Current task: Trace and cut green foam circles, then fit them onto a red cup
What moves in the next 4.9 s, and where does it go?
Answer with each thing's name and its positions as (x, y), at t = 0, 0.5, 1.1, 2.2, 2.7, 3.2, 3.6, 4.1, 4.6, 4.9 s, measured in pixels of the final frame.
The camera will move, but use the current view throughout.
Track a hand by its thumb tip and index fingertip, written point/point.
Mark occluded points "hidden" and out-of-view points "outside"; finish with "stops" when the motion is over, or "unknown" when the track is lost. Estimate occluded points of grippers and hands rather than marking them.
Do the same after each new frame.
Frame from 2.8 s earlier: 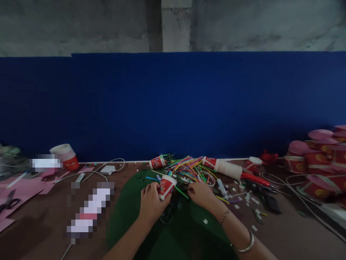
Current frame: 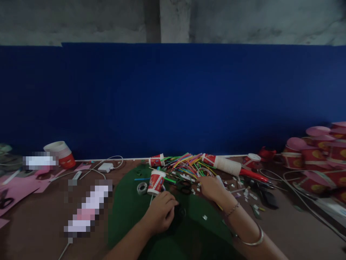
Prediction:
small clear tape roll: (142, 188) (142, 188) (142, 188) (142, 188) (142, 188) (142, 189) (142, 189) (167, 182) (173, 188) (173, 188)
left hand: (173, 209)/(181, 206) (171, 210)/(179, 207) (171, 210)/(179, 209) (174, 220)/(186, 218) (168, 206)/(178, 205) (152, 191)/(158, 190) (139, 193)/(142, 189) (165, 186)/(166, 181) (170, 191)/(172, 190) (170, 190)/(173, 188)
right hand: (204, 185)/(198, 183) (214, 181)/(206, 180) (224, 179)/(218, 178) (192, 193)/(183, 190) (193, 194)/(185, 190) unknown

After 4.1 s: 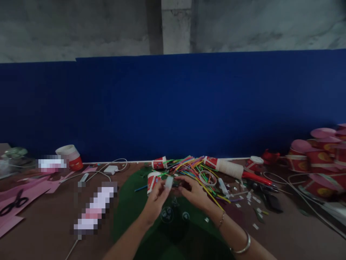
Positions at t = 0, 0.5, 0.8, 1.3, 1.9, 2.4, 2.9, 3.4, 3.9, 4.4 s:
small clear tape roll: (169, 183) (175, 189) (175, 189) (182, 183) stops
thin white tape ring: (208, 178) (208, 178) (208, 178) (208, 178) (207, 177) (179, 181) (178, 182) (178, 182) (178, 183) (211, 179)
left hand: (167, 187)/(168, 182) (172, 192)/(174, 191) (172, 192)/(175, 190) (172, 193)/(173, 188) (170, 191)/(172, 187) (173, 199)/(177, 184) (171, 193)/(173, 184) (172, 193)/(173, 194) (170, 191)/(171, 193) (165, 192)/(171, 192)
right hand: (181, 188)/(176, 180) (181, 190)/(177, 185) (183, 194)/(178, 186) (186, 189)/(182, 185) (204, 181)/(201, 179) (180, 190)/(177, 187) (180, 192)/(176, 189) (179, 194)/(174, 193) (183, 189)/(179, 188) (184, 189)/(180, 181)

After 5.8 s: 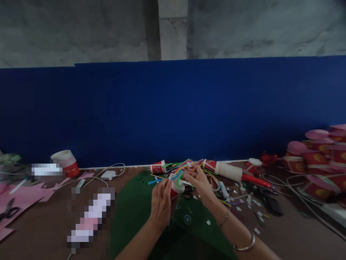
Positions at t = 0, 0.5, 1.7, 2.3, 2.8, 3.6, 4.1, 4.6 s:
red paper cup with blue and green straws: (174, 188) (176, 189) (174, 197) (172, 197) (173, 198) (175, 202) (178, 192) (177, 194)
left hand: (175, 195)/(170, 181) (179, 199)/(169, 183) (174, 191)/(172, 182) (173, 189)/(172, 180) (174, 191)/(172, 183) (176, 193)/(174, 185) (186, 204)/(176, 179) (183, 199)/(176, 183)
right hand: (185, 173)/(189, 168) (183, 173)/(185, 166) (177, 182)/(177, 173) (178, 178)/(177, 183) (179, 179)/(178, 184) (177, 182)/(180, 183) (182, 176)/(181, 178) (179, 178)/(179, 179)

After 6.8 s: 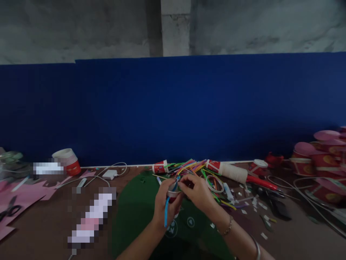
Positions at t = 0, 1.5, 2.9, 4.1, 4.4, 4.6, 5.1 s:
red paper cup with blue and green straws: (174, 198) (175, 194) (168, 194) (167, 196) (169, 196) (169, 196) (171, 198)
small white glue bottle: (228, 192) (228, 192) (228, 192) (228, 192) (226, 180) (225, 174) (178, 184)
left hand: (181, 193)/(176, 181) (178, 196)/(179, 183) (172, 184)/(167, 177) (166, 184)/(168, 182) (168, 186)/(168, 181) (170, 187)/(167, 178) (173, 189)/(170, 179)
right hand: (181, 183)/(180, 185) (182, 185)/(180, 190) (191, 176)/(189, 181) (220, 183)/(217, 186) unknown

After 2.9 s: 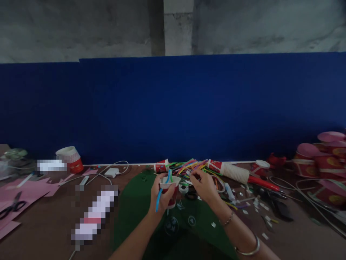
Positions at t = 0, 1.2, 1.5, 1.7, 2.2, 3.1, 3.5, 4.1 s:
red paper cup with blue and green straws: (170, 192) (169, 194) (170, 195) (170, 195) (172, 197) (179, 203) (180, 200) (179, 191)
small white glue bottle: (230, 192) (230, 192) (228, 180) (227, 173) (181, 182) (191, 178) (191, 177) (196, 172)
left hand: (174, 183)/(169, 175) (168, 183)/(169, 181) (169, 185)/(170, 180) (171, 185)/(169, 177) (175, 187)/(172, 178) (183, 199)/(180, 187) (187, 202)/(180, 182) (182, 199)/(176, 186)
right hand: (192, 175)/(191, 180) (221, 183)/(218, 185) unknown

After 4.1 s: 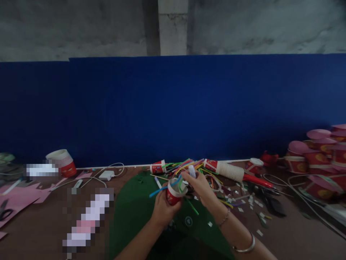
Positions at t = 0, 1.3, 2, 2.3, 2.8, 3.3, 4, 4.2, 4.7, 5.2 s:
red paper cup with blue and green straws: (176, 192) (160, 185) (175, 193) (176, 195) (177, 195) (178, 196) (179, 197) (179, 196) (180, 198) (181, 199)
small white glue bottle: (191, 173) (217, 183) stops
green foam circle with glue marks: hidden (169, 231) (180, 176) (181, 177) (182, 176) (184, 176) (184, 177) (183, 176) (185, 179) (185, 180)
left hand: (179, 200)/(173, 187) (166, 185)/(159, 180) (182, 198)/(176, 187) (183, 200)/(177, 186) (184, 201)/(177, 188) (185, 201)/(179, 188) (185, 203)/(179, 190) (184, 202)/(177, 188) (186, 204)/(181, 191) (187, 207)/(181, 189)
right hand: (184, 172)/(184, 176) (174, 227)/(172, 224) (183, 176)/(185, 176) (183, 175)/(184, 173) (184, 175)/(183, 173) (183, 178)/(182, 173) (183, 179)/(182, 171) (182, 178)/(182, 178) (181, 180)/(185, 184) (182, 185)/(186, 188)

